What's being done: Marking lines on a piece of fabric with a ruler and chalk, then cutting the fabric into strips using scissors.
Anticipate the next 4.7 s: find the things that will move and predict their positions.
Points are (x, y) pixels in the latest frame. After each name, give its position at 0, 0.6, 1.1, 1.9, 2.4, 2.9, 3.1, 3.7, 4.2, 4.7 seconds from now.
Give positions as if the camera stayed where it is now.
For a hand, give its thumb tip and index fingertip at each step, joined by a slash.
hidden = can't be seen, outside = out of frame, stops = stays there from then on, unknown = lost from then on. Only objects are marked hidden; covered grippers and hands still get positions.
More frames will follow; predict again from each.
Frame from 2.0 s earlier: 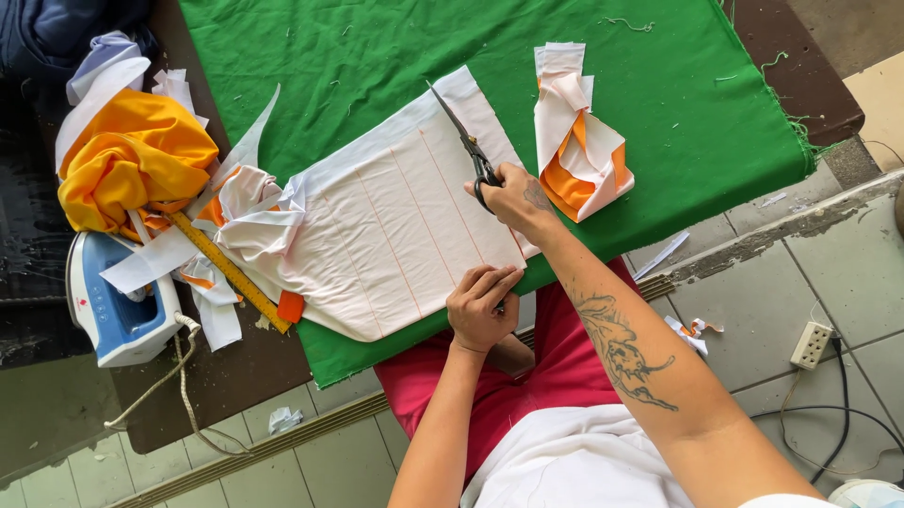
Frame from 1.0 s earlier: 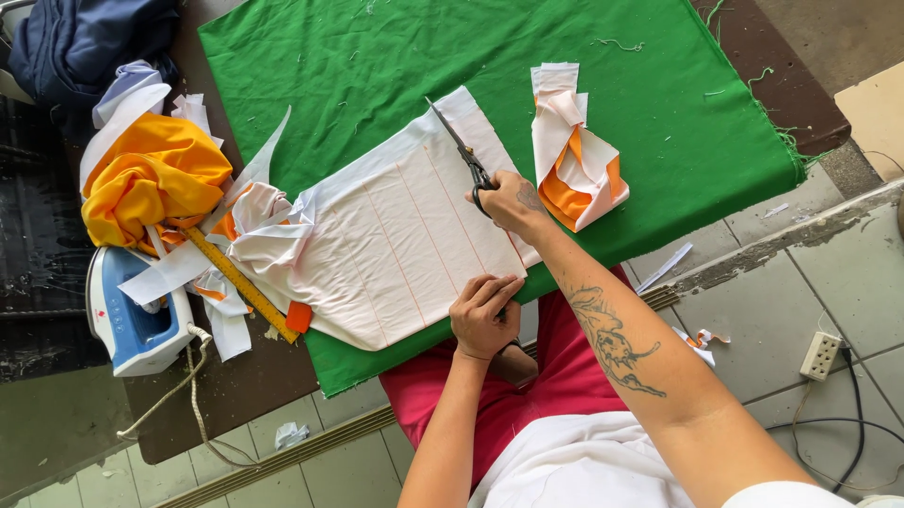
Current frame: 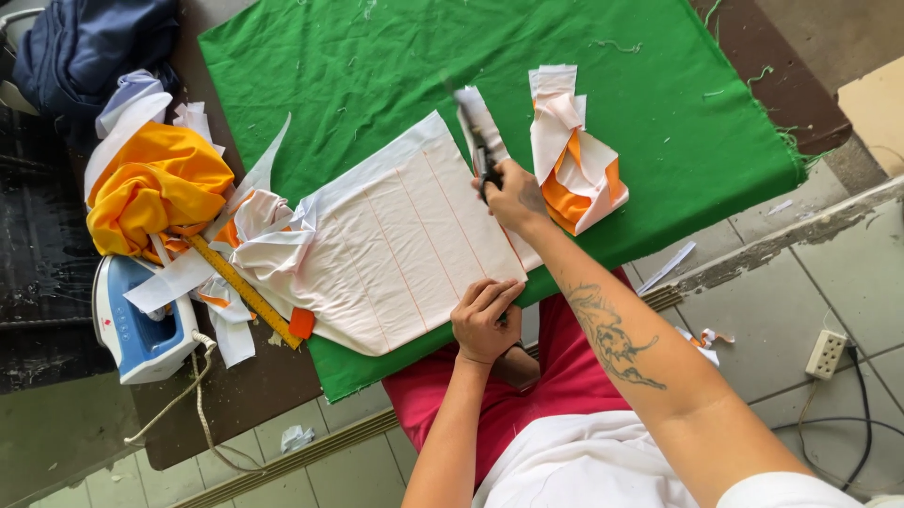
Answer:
black tailor's scissors: (480, 145) hidden hidden (583, 359) (537, 356) (533, 356) (526, 346) (510, 328) (518, 333) (506, 312)
white and orange fabric strip: (492, 152) (485, 164) (536, 127) (565, 139) stops
left hand: (506, 298)/(523, 285) (570, 221)/(513, 190) (614, 160)/(595, 106) (468, 284)/(467, 287) (481, 300)/(477, 296) (473, 296)/(468, 297) stops

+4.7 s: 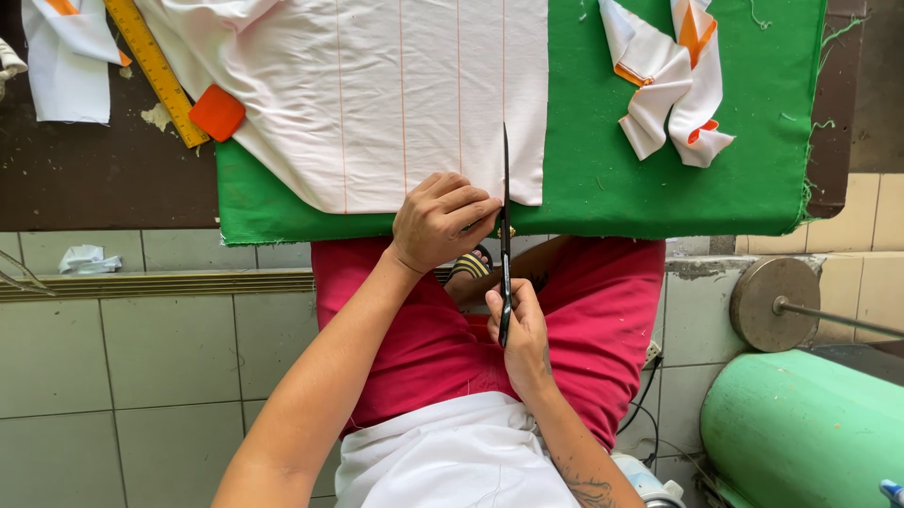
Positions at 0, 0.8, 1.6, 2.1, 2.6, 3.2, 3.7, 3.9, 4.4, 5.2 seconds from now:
black tailor's scissors: (506, 234) (504, 213) (509, 185) (513, 184) (513, 149) (514, 137) (512, 123) (512, 124) (516, 90) (513, 65)
left hand: (497, 201)/(499, 207) (493, 205)/(496, 211) (493, 206)/(495, 211) (495, 207)/(498, 210) (483, 213)/(492, 209) (484, 209)/(488, 214) (477, 212)/(491, 215) stops
right hand: (492, 294)/(490, 297) (473, 270)/(481, 275) (487, 242)/(496, 252) (494, 244)/(496, 250) (499, 215)/(499, 220) (502, 204)/(501, 209) (489, 181)/(495, 193) (492, 183)/(497, 193) (494, 147)/(501, 162) (490, 120)/(496, 138)

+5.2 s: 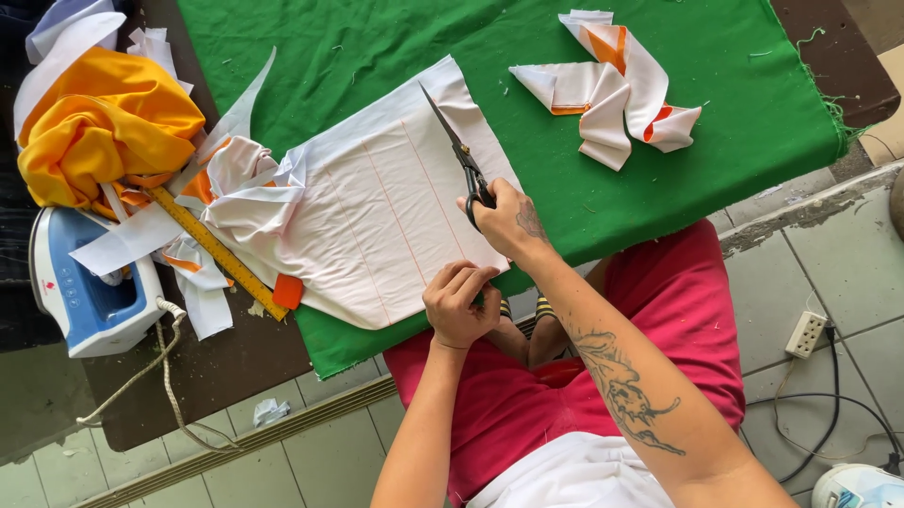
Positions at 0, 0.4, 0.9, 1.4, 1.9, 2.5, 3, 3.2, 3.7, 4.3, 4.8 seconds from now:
black tailor's scissors: (463, 155) (466, 155) (460, 140) (456, 135) (454, 135) (677, 197) (744, 348) (753, 330) (550, 369) (497, 356) (492, 327)
white and orange fabric strip: hidden hidden hidden hidden (496, 162) (496, 162) (492, 110) (507, 105) (475, 175) stops
left hand: (482, 283)/(497, 275) (482, 283)/(497, 275) (483, 283)/(497, 275) (482, 284)/(496, 277) (482, 284)/(497, 280) (493, 265)/(503, 250) (549, 95)/(542, 102) (625, 79)/(613, 44) (448, 291)/(446, 293) (460, 287)/(455, 291) (463, 285)/(462, 289)
right hand: (464, 203)/(480, 211) (469, 206)/(482, 213) (466, 189)/(477, 195) (463, 183)/(476, 190) (455, 179)/(467, 186) (653, 268)/(655, 273) (720, 416)/(722, 413) (725, 408)/(730, 400) (602, 421)/(582, 427) (514, 413)/(518, 423) (502, 382)/(506, 390)

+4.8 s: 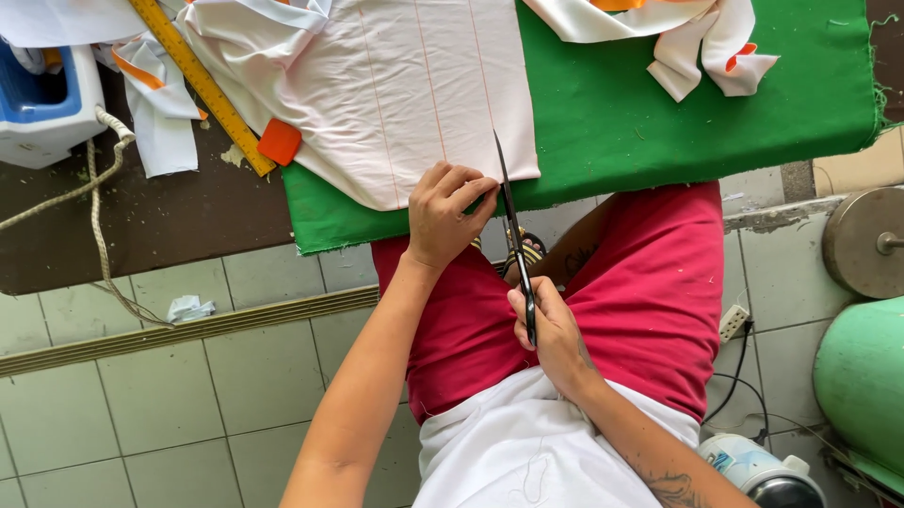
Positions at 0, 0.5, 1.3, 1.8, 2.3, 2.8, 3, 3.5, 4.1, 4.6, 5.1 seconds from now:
black tailor's scissors: (514, 236) (517, 251) (510, 218) (509, 215) (505, 182) (508, 185) (505, 176) (503, 159) (496, 132) (498, 135) (495, 105)
left hand: (496, 182)/(495, 185) (496, 184)/(496, 189) (495, 181)/(495, 184) (495, 183)/(493, 187) (495, 185)/(495, 187) (495, 185)/(495, 187) (494, 185)/(494, 187) (493, 187)/(495, 188) (481, 190)/(488, 197) (482, 192)/(488, 200) (479, 197)/(482, 204)
right hand: (513, 292)/(511, 303) (509, 307)/(511, 315) (499, 280)/(514, 286) (497, 274)/(506, 278) (494, 246)/(511, 250) (497, 250)/(504, 252) (495, 238)/(509, 241) (494, 220)/(501, 226) (490, 197)/(499, 199) (496, 200)/(500, 199) (487, 167)/(500, 176)

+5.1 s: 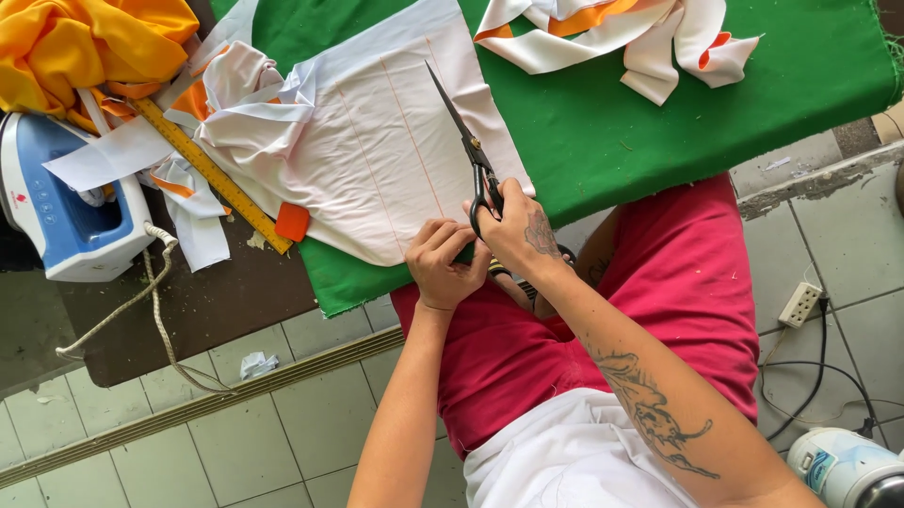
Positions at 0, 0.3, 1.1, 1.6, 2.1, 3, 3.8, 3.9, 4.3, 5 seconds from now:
black tailor's scissors: (473, 148) (478, 151) (468, 128) (455, 109) (459, 112) (452, 88) (442, 73) (450, 59) (707, 122) (729, 249)
white and orange fabric strip: hidden hidden hidden hidden hidden hidden hidden (533, 43) (533, 43) (660, 7)
left hand: (474, 237)/(478, 243) (477, 236)/(482, 239) (477, 236)/(482, 241) (476, 236)/(483, 241) (475, 235)/(483, 240) (476, 234)/(485, 239) (479, 235)/(485, 241) (479, 235)/(485, 240) (496, 207)/(486, 169) (690, 59)/(691, 24)
right hand: (477, 207)/(492, 211) (487, 214)/(495, 216) (471, 188)/(484, 192) (455, 167)/(472, 174) (459, 166)/(471, 173) (452, 141)/(463, 150) (439, 123)/(449, 133) (445, 98)/(452, 111) (661, 212)/(664, 211) (707, 330)/(711, 312)

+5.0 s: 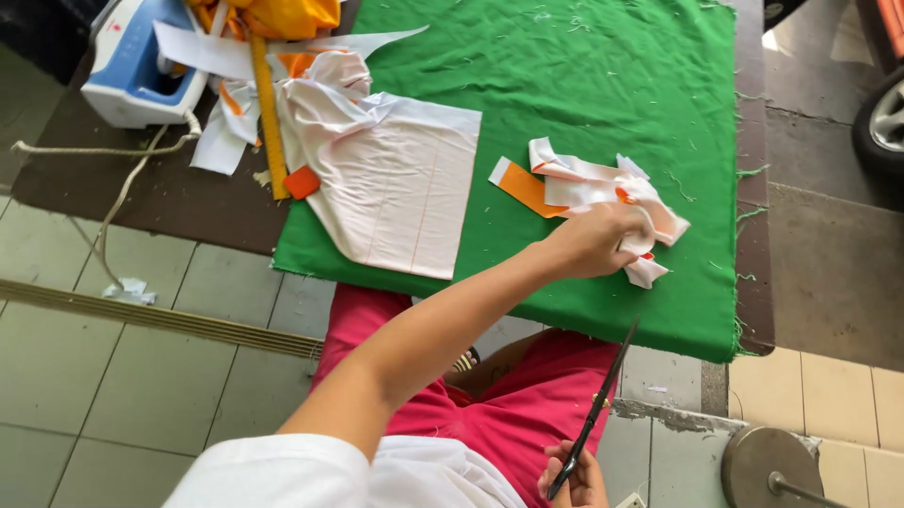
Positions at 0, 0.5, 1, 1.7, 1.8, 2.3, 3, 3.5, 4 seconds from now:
black tailor's scissors: (597, 405) (444, 370) (385, 351) (386, 341) (387, 340) (399, 312) (402, 313) (405, 304) (405, 301)
white and orange fabric strip: (621, 209) (595, 210) (595, 210) (595, 210) (595, 210) (595, 210) (595, 210) hidden hidden
left hand: (627, 256)/(636, 237) (406, 270)/(401, 265) (397, 273)/(391, 271) stops
right hand: (555, 461)/(564, 449) (472, 425)/(444, 435) (378, 398)/(366, 408) (369, 390)/(368, 408) (367, 390)/(368, 409) (379, 357)/(375, 370) (378, 361)/(376, 370) (376, 351)/(380, 360) (377, 347)/(379, 353)

